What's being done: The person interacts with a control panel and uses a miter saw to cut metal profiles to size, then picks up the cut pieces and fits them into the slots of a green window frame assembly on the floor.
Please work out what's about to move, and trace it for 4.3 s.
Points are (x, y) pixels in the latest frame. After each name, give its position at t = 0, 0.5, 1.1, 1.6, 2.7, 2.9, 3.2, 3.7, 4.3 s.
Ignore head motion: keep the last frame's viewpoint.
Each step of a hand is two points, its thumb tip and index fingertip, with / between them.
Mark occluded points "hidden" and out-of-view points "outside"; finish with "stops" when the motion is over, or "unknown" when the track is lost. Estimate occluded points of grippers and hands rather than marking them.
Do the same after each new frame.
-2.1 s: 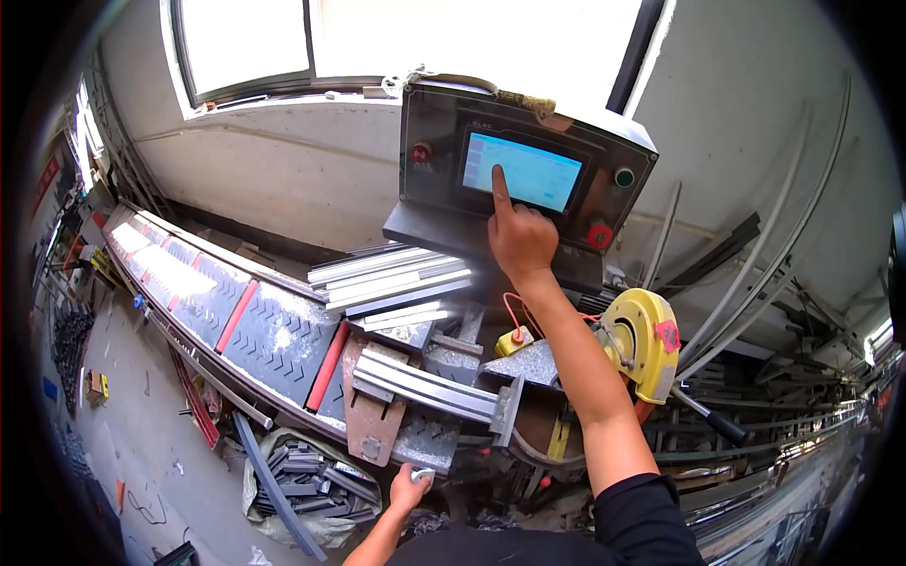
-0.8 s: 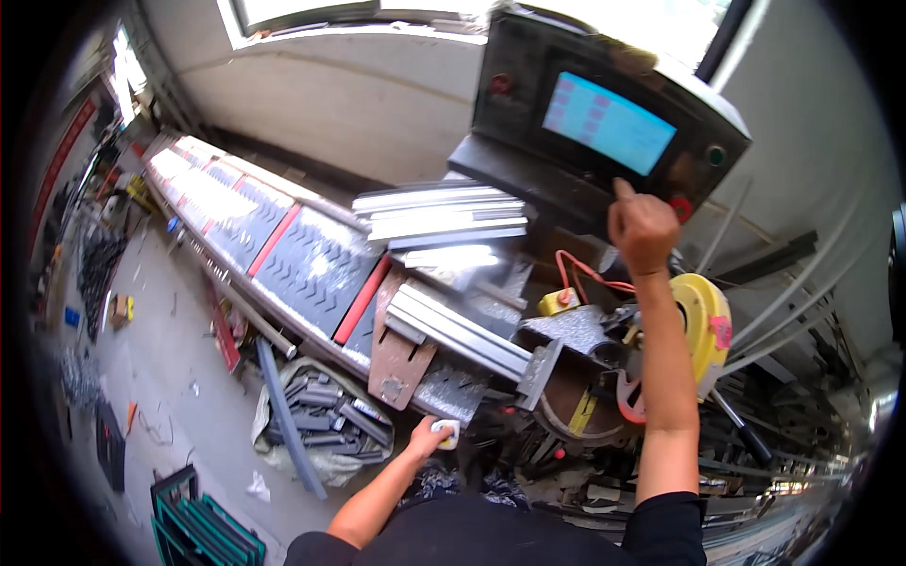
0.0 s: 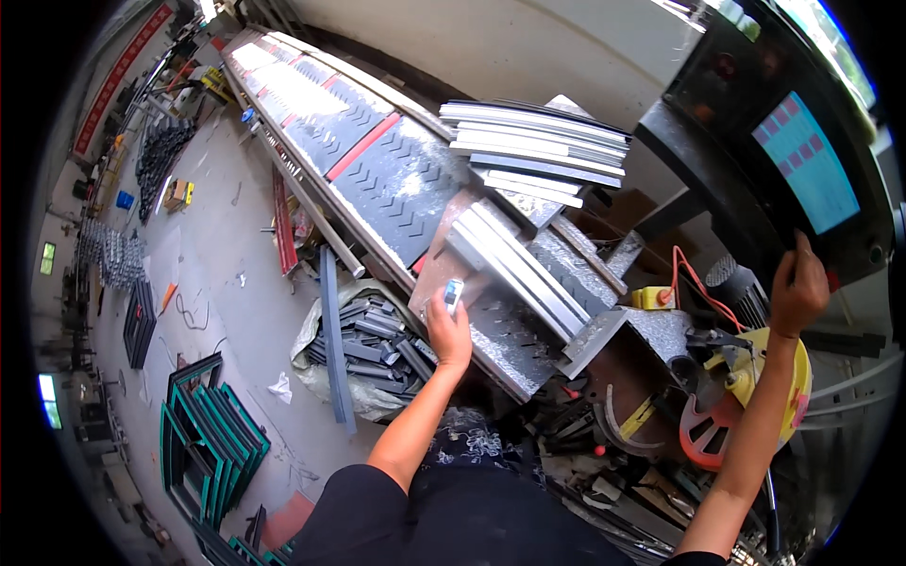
blue tape measure: (452, 294) (444, 254) (395, 218) (421, 242) (421, 242) (421, 242) (421, 242) hidden hidden
yellow miter saw head with handle: (767, 385) (767, 385) (767, 385) (767, 385) (804, 442) (803, 437) (818, 460) (806, 462) (784, 435)
long dark gray metal profile: hidden hidden hidden hidden hidden hidden hidden (747, 487) (725, 466)
left hand: (460, 305)/(443, 290) (454, 270)/(442, 250) (396, 224)/(381, 204) (507, 397)/(515, 378) (771, 554)/(760, 541) (768, 557)/(762, 542) outside/(762, 542) (769, 562)/(761, 550) (769, 561)/(759, 562)
right hand: (796, 250)/(797, 232) (814, 255)/(816, 238) (794, 230)/(797, 233) (600, 414)/(608, 400) (744, 372)/(753, 366) (747, 373)/(757, 367) (746, 368)/(754, 361) (754, 412)/(753, 407) (685, 438)/(697, 434)

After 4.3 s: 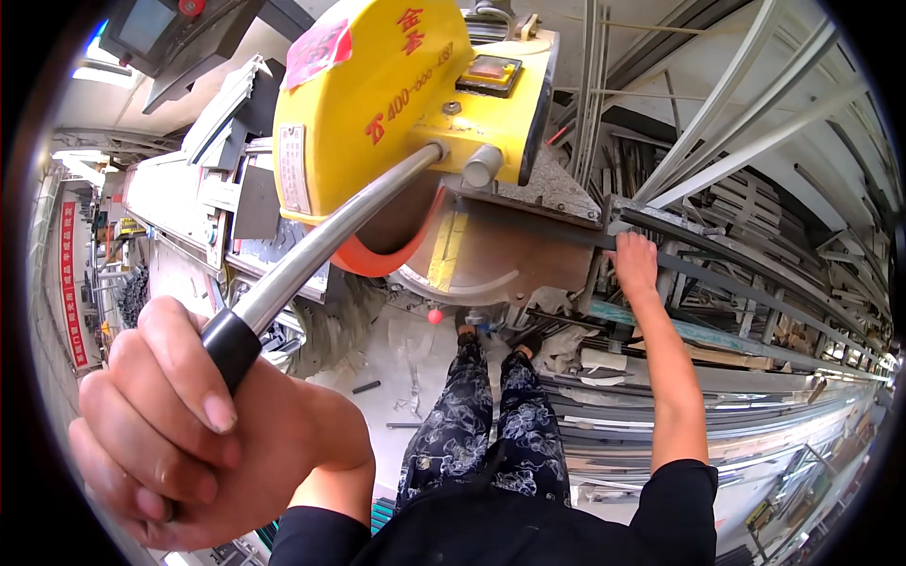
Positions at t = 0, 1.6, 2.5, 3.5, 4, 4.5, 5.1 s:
long dark gray metal profile: (694, 270) (703, 303) (697, 274) (688, 270) (684, 267) stops
left hand: (146, 519)/(175, 515) (450, 217)/(466, 229) (484, 203)/(494, 218) (491, 209)/(501, 222) (483, 219)/(493, 224) (480, 210)/(490, 219) (454, 367)/(453, 368)
right hand: (606, 256)/(619, 244) (580, 274)/(594, 265) (604, 256)/(617, 247) (631, 238)/(621, 245) (624, 241)/(611, 253) (578, 240)/(568, 248) (555, 223)/(552, 224)

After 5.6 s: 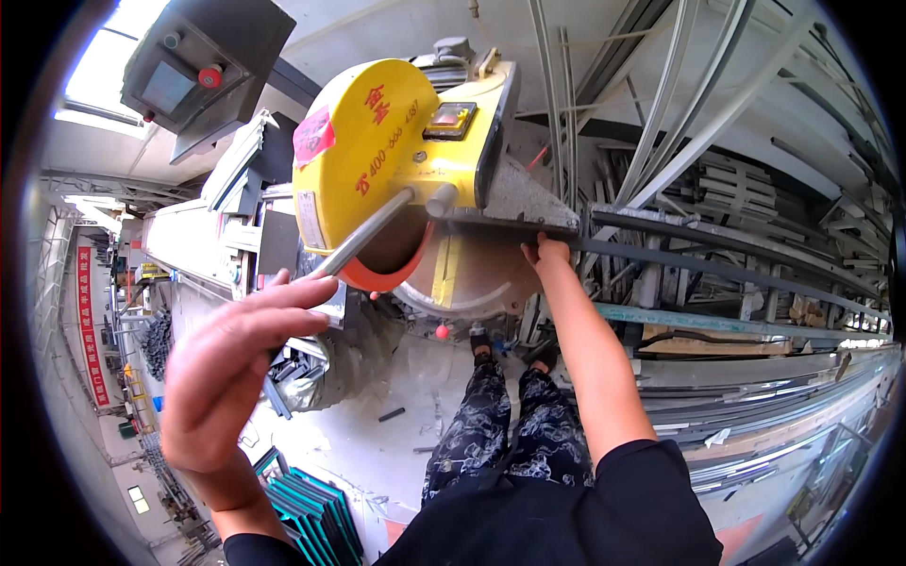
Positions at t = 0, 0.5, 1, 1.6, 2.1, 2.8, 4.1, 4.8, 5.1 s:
yellow miter saw head with handle: (361, 158) (379, 219) (385, 231) (386, 235) (387, 239) (381, 237) (386, 243) (373, 222) (361, 161)
long dark gray metal profile: (658, 256) (665, 262) (664, 259) (665, 256) (666, 256) (677, 259) (685, 256) (673, 259) (666, 263)
left hand: (270, 373)/(317, 319) (407, 417)/(400, 391) (420, 411)/(413, 395) unknown

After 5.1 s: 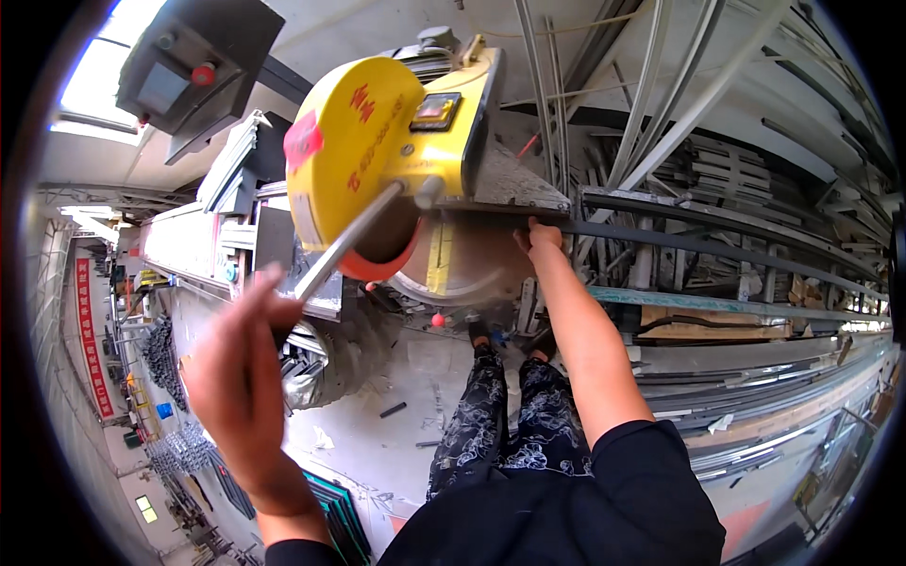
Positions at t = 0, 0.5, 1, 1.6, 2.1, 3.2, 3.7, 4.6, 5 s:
long dark gray metal profile: (658, 241) (675, 251) (645, 283) (643, 295) (643, 295) (408, 240) (422, 218) (421, 210) (426, 212)
small metal offcut: hidden hidden hidden hidden (414, 361) (421, 275) hidden hidden hidden
left hand: (258, 320)/(271, 276) (212, 233)/(233, 195) (278, 311)/(288, 289) (293, 321)/(299, 319) (382, 286)/(385, 277) (371, 247)/(369, 232) (353, 225)/(354, 221) (369, 218)/(369, 216) (378, 219)/(380, 216)
right hand: (529, 216)/(527, 220) (592, 235)/(596, 226) (577, 257)/(582, 258) (448, 226)/(466, 215) (406, 361)/(416, 353) (421, 287)/(430, 280) (435, 241)/(436, 249) (413, 224)/(415, 230) (278, 235)/(273, 164)

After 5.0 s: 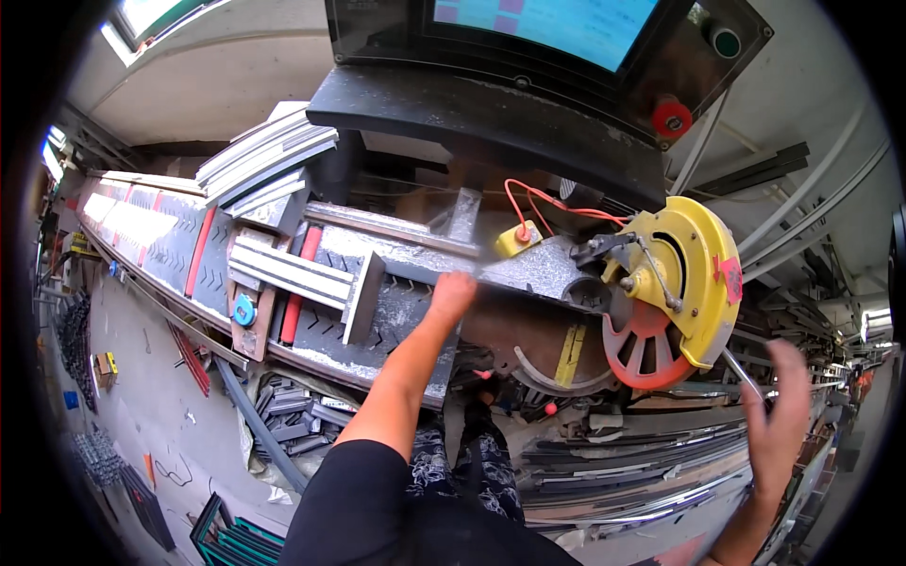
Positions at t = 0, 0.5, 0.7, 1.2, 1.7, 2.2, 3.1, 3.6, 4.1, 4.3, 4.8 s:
yellow miter saw head with handle: (687, 280) (672, 292) (646, 322) (604, 333) (592, 319) (586, 315) (706, 290) (687, 278) stops
long dark gray metal profile: (545, 303) (544, 300) (556, 306) (686, 346) (725, 356) (725, 356) hidden hidden hidden (579, 344) (539, 325)
short dark gray profile piece: hidden hidden hidden hidden hidden hidden (424, 386) (388, 374) stops
left hand: (468, 292)/(468, 288) (465, 297)/(464, 286) (465, 295)/(465, 287) (449, 286)/(452, 282) (446, 285)/(445, 277) (443, 282)/(443, 270) (413, 388)/(416, 382) (372, 378)/(378, 353) (447, 388)/(448, 371) (482, 381)/(488, 366) (478, 318)/(479, 313)
right hand: (751, 384)/(776, 348) (720, 445)/(733, 417) (632, 482)/(644, 472) (581, 467)/(590, 474) (572, 456)/(575, 462) (565, 444)/(572, 449) (748, 415)/(756, 398) (676, 342)/(679, 336) (659, 330)/(662, 325) (648, 347)/(650, 341) (543, 334)/(549, 318)

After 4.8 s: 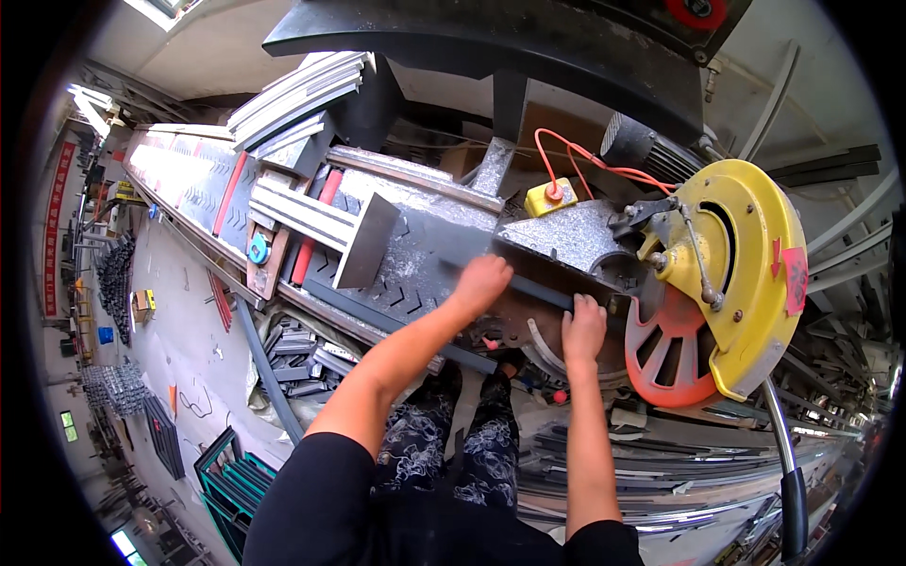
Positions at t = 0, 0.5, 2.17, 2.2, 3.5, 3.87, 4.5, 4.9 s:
yellow miter saw head with handle: (739, 272) (739, 272) (640, 321) (638, 321) (662, 327) (733, 266) stops
long dark gray metal profile: (559, 300) (554, 271) (718, 355) (716, 355) hidden hidden hidden hidden
short dark gray profile piece: hidden hidden hidden hidden hidden (497, 275) (410, 314) (409, 322)
left hand: (500, 282)/(502, 277) (457, 245)/(462, 236) (478, 255)/(478, 239) (474, 255)/(474, 239) (485, 248)/(482, 231) (486, 276)/(486, 273) (393, 309)/(399, 299) (385, 311)/(387, 307)
right hand: (569, 312)/(578, 295) (583, 290)/(575, 295) (580, 477)/(592, 482) (576, 472)/(588, 478) (586, 474)/(598, 482) (764, 473)/(789, 454) (792, 462)/(812, 446) (787, 461)/(804, 440)

